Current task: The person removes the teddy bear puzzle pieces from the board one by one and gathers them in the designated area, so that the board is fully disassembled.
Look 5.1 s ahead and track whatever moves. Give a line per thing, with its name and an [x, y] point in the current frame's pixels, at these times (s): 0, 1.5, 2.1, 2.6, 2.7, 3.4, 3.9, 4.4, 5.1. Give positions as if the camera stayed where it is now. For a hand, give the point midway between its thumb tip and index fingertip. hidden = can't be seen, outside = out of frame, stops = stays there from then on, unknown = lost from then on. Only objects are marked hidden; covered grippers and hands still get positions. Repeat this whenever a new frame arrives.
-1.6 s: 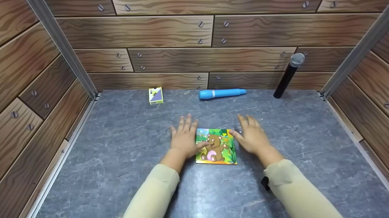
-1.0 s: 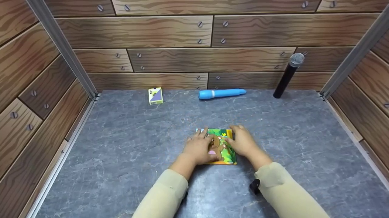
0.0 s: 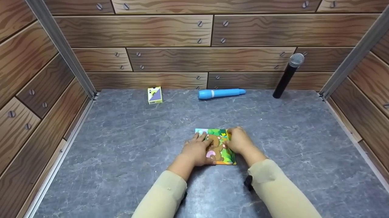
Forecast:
puzzle piece with yellow flower: [224, 134] [225, 134] [226, 134] [235, 129] [237, 128] [241, 127] stops
right hand: [231, 139] [231, 139] [234, 136] [244, 129] [245, 128] [249, 128] [248, 129] [248, 128] [243, 125]

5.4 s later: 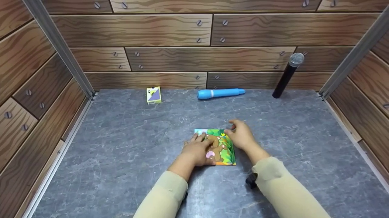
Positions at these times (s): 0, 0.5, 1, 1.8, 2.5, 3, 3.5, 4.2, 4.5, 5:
green and brown bear-head puzzle piece: [213, 135] [213, 135] [213, 135] [213, 134] [233, 120] [247, 115] [258, 115] [262, 122] stops
right hand: [232, 128] [224, 139] [224, 140] [223, 136] [242, 122] [256, 117] [265, 117] [270, 125] stops

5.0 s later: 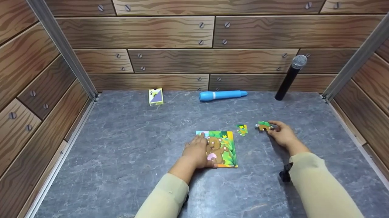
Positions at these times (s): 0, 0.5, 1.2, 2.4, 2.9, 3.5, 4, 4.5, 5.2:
right hand: [272, 129] [272, 130] [272, 130] [269, 127] [238, 126] [216, 140] stops

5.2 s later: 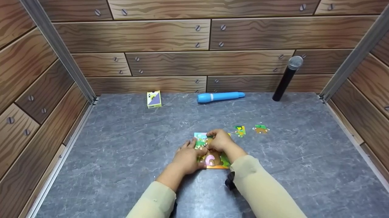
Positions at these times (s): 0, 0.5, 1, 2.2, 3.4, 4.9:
puzzle piece with blue sky: [201, 139] [201, 139] [201, 138] [253, 115] [282, 124] [279, 129]
right hand: [213, 143] [211, 140] [211, 140] [261, 118] [291, 125] [288, 130]

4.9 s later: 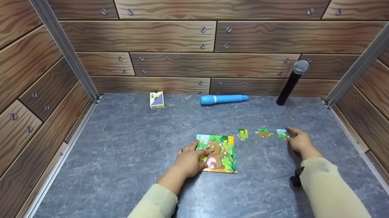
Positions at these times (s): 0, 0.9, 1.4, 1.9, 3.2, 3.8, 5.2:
right hand: [292, 134] [290, 135] [288, 131] [260, 128] [233, 155] [234, 155] [236, 153]

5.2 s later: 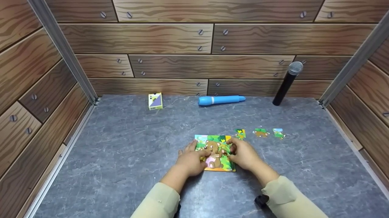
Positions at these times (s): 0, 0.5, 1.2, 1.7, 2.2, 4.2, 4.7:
puzzle piece with bear paw and leaves: [226, 152] [225, 152] [225, 149] [250, 132] [276, 124] hidden [298, 134]
right hand: [234, 152] [233, 151] [234, 148] [258, 134] [284, 126] unknown

